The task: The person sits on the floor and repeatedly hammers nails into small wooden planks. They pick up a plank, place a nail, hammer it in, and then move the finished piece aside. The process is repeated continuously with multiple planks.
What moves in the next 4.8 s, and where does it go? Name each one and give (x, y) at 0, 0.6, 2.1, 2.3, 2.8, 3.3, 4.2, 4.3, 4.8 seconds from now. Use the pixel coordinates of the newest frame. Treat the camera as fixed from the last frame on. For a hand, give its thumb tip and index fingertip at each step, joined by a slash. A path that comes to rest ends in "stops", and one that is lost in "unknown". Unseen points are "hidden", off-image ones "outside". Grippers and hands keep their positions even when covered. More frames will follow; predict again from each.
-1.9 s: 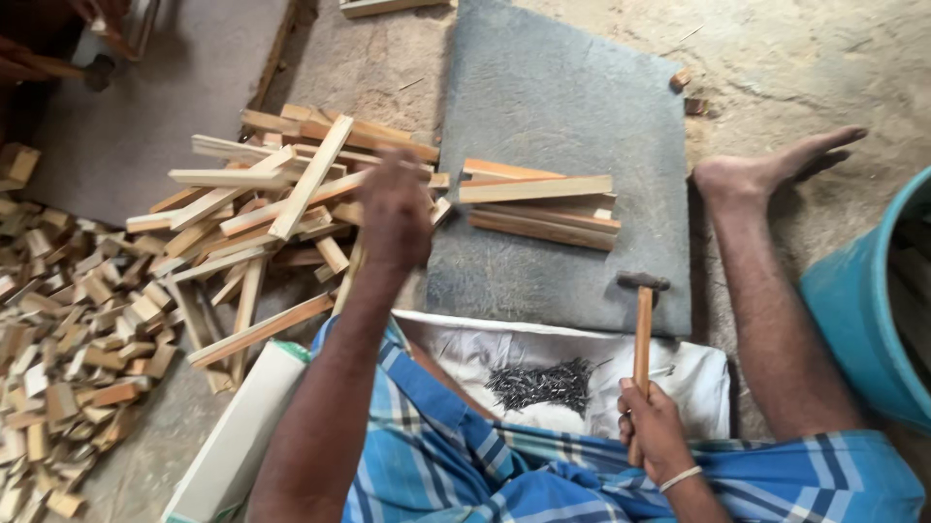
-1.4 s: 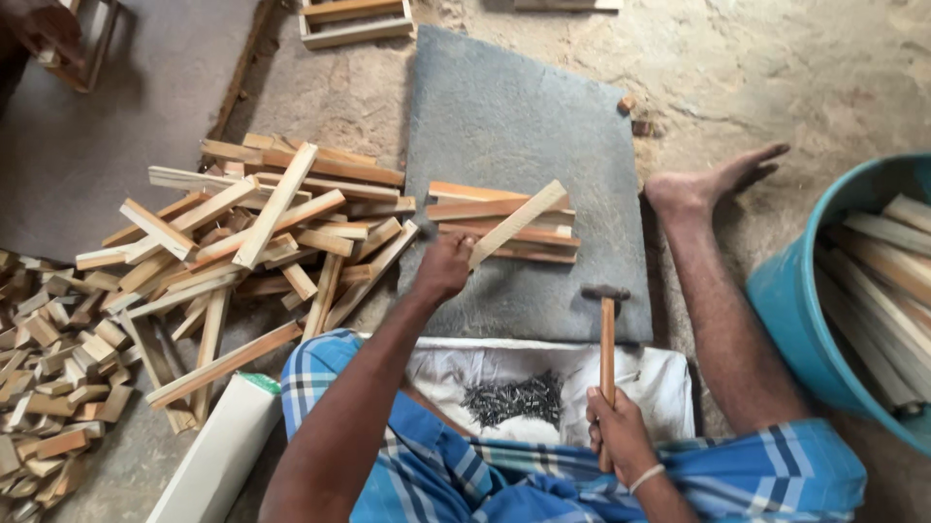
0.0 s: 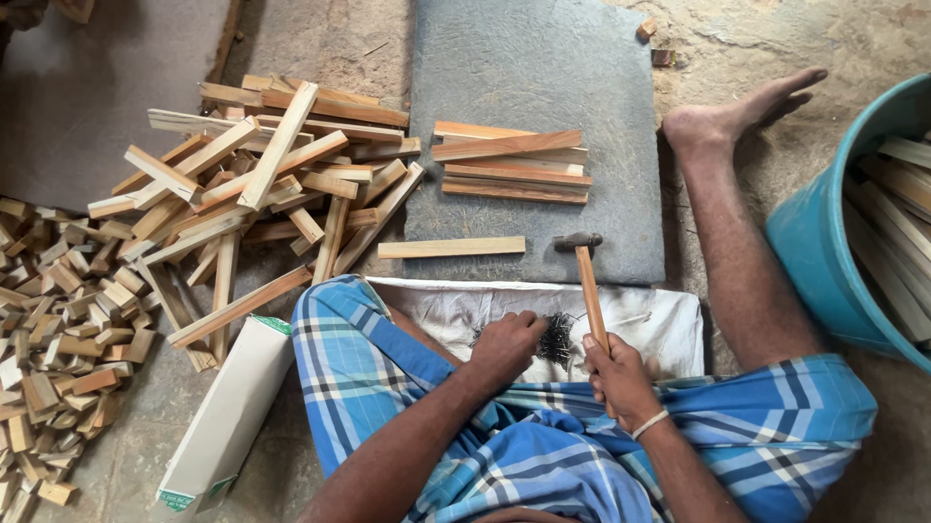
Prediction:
wooden-handled hammer: (594, 305) (591, 308) (591, 281) (637, 319) (609, 295) (589, 284) (590, 303) (589, 299) (582, 281)
pale wooden plank: (451, 247) (451, 247) (444, 246) (448, 251) (426, 153) (462, 241) (462, 241) (462, 241) (446, 242)
left hand: (532, 347)/(542, 325) (530, 341)/(541, 332) (521, 247)/(518, 235) (498, 245)/(503, 213) (466, 180)/(454, 162) (491, 275)/(494, 262) (490, 245)/(496, 245) (490, 252)/(493, 247) (515, 245)/(511, 224)
right hand: (585, 340)/(585, 353) (581, 343)/(580, 354) (597, 338)/(608, 322) (601, 346)/(615, 328) (602, 343)/(602, 359) (589, 325)/(588, 340) (583, 337)/(582, 350) (585, 336)/(581, 347) (589, 339)/(601, 334)

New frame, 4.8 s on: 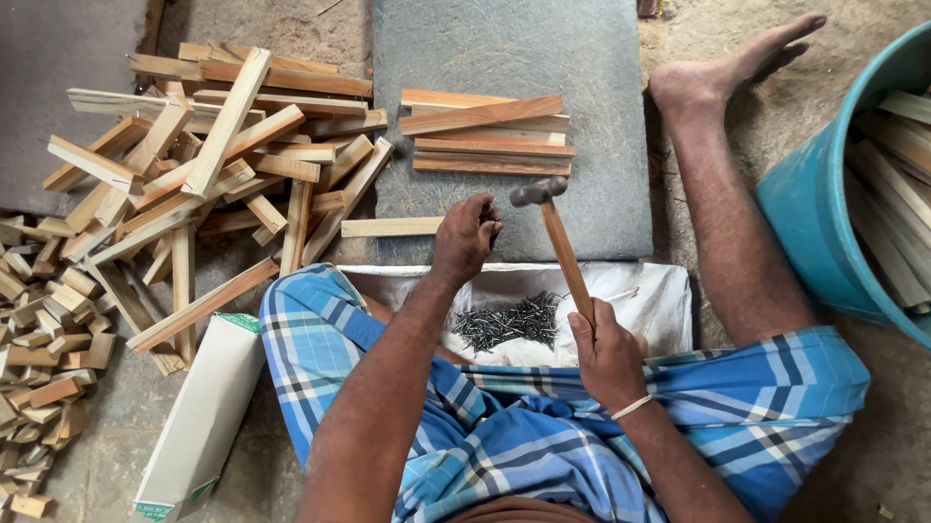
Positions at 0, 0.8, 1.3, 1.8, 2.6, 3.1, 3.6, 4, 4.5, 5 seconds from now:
wooden-handled hammer: (566, 259) (573, 251) (612, 253) (573, 270) (587, 279) (565, 282) (578, 275) (578, 276) (559, 259) (620, 293)
pale wooden plank: (416, 227) (412, 228) (148, 137) stops
orange-brown wooden plank: (490, 167) (490, 167) (490, 167) (440, 228) (442, 233) (424, 227) stops
left hand: (495, 222)/(490, 200) (476, 233)/(491, 197) (388, 178)/(381, 150) (437, 235)/(440, 208) (443, 227)/(448, 225) (533, 326)/(537, 319) (514, 284)/(513, 270) (491, 213)/(492, 192) (491, 214)/(489, 201) (479, 217)/(475, 182)
right hand: (574, 318)/(586, 312) (582, 308)/(598, 305) (605, 290)/(598, 302) (575, 314)/(577, 326) (583, 316)/(586, 334) (562, 325)/(563, 336) (570, 316)/(572, 328) (571, 315)/(570, 329) (569, 317)/(585, 310) (583, 325)/(600, 308)

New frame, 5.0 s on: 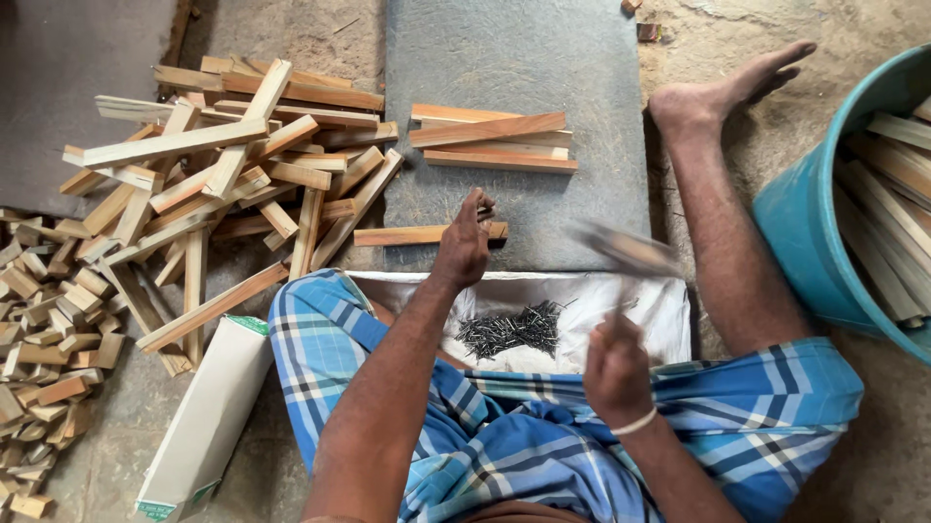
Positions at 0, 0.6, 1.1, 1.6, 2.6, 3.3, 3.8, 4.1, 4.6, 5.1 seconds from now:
wooden-handled hammer: (620, 298) (593, 276) (568, 290) (570, 283) (570, 283) (555, 271) (573, 288) (580, 278) (605, 277) (600, 284)
orange-brown wooden plank: (429, 235) (421, 207) (433, 234) (433, 234) (430, 234) (423, 233) (429, 239) (426, 239) (361, 222) (237, 103)
left hand: (483, 224)/(479, 190) (389, 160)/(365, 138) (514, 312)/(514, 300) (528, 317)/(514, 302) (493, 222)/(498, 201) (492, 220)/(495, 211) (478, 224)/(478, 186) (477, 224)/(477, 189) (418, 218)/(446, 206) (500, 191)/(493, 152)
right hand: (584, 328)/(601, 312) (589, 321)/(589, 339) (569, 338)/(570, 352) (567, 328)/(568, 338) (567, 327)/(567, 339) (567, 322)/(586, 318) (579, 329)/(593, 325) (580, 327)/(595, 318) (601, 323)/(595, 338) (586, 320)/(586, 334)

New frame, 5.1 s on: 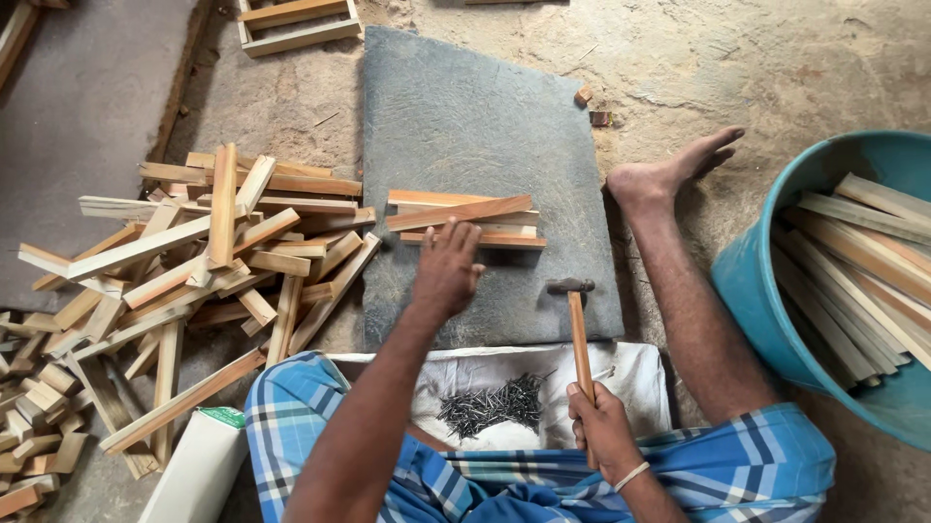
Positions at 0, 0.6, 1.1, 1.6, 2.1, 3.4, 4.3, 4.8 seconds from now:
wooden-handled hammer: (580, 352) (589, 340) (582, 351) (552, 353) (551, 350) (567, 347) (551, 350) (556, 350)
cream and orange wooden plank: (473, 240) (437, 295) (422, 306) (422, 306) (407, 306) (415, 294) (412, 311) (412, 311)
left hand: (479, 265)/(470, 229) (454, 329)/(460, 306) (513, 406)/(521, 397) (477, 323)/(484, 320) (481, 300)/(479, 280) (472, 268)/(474, 254) (506, 396)/(511, 388) (449, 300)/(451, 302)
right hand: (570, 389)/(570, 403) (574, 382)/(575, 394) (572, 386)/(577, 401) (551, 393)/(551, 402) (550, 391)/(553, 407) (567, 388)/(569, 402) (550, 391)/(550, 402) (545, 392)/(549, 398)

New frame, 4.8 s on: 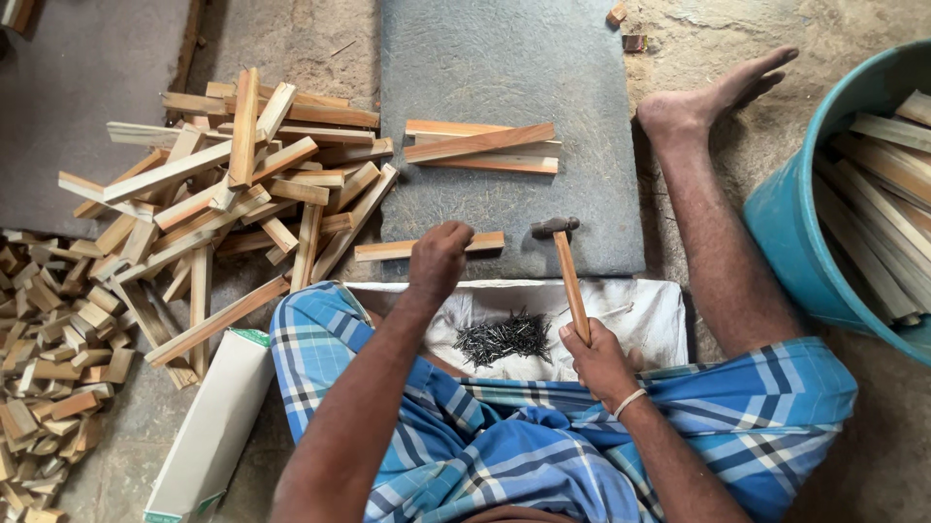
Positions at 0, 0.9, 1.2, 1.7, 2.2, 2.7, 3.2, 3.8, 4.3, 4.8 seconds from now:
wooden-handled hammer: (572, 288) (548, 280) (615, 291) (605, 296) (592, 288) (597, 288) (572, 304) (569, 293) (565, 295) (547, 281)
cream and orange wooden plank: (428, 247) (422, 249) (430, 248) (400, 262) (153, 147) stops
reddish wooden plank: (479, 142) (479, 142) (479, 142) (479, 142) (477, 138) (491, 217) (435, 248) (435, 248) (423, 248) (421, 248)
left hand: (466, 237)/(467, 239) (497, 236)/(494, 217) (487, 240)/(484, 200) (459, 245)/(482, 229) (457, 174)/(445, 138) (453, 245)/(450, 241) (538, 347)/(540, 337) (506, 284)/(513, 278) (498, 238)/(501, 221) (495, 238)/(491, 217)
right hand: (559, 328)/(564, 335) (563, 324)/(580, 307) (592, 332)/(601, 317) (601, 339)/(606, 346) (585, 331)/(588, 346) (588, 329)/(588, 344) (572, 344)/(572, 355) (564, 335)/(566, 346) (565, 333)/(567, 349) (561, 328)/(578, 318)

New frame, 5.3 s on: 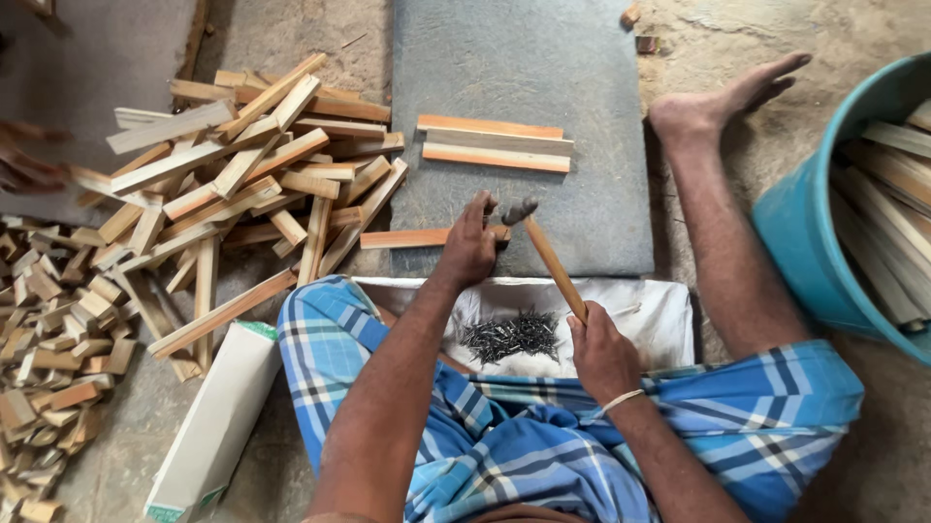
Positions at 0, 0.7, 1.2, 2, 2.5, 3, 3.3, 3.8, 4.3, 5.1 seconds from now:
wooden-handled hammer: (557, 272) (584, 281) (577, 287) (572, 285) (571, 282) (553, 288) (612, 306) (594, 288) stops
reddish wooden plank: (433, 237) (451, 238) (428, 241) (428, 241) (420, 242) (417, 246) (418, 244) (412, 245) (170, 165) (170, 165)
cream plank with orange edge: (496, 157) (496, 157) (496, 157) (496, 157) (496, 157) (496, 157) (496, 157) (496, 157) (492, 156) (452, 243)
left hand: (486, 233)/(485, 191) (407, 239)/(374, 216) (520, 331)/(530, 319) (484, 247)/(487, 234) (487, 233)/(486, 225) (488, 237)/(487, 227) (474, 238)/(478, 213) (443, 243)/(467, 230) (479, 186)/(468, 149) (441, 258)/(448, 246)
right hand: (572, 322)/(586, 315) (578, 326)/(580, 339) (572, 331)/(571, 339) (566, 331)/(568, 340) (568, 327)/(573, 336) (567, 339)/(581, 335) (580, 339)/(592, 323) (586, 333)/(586, 347) (574, 331)/(576, 346) (580, 328)/(581, 345)

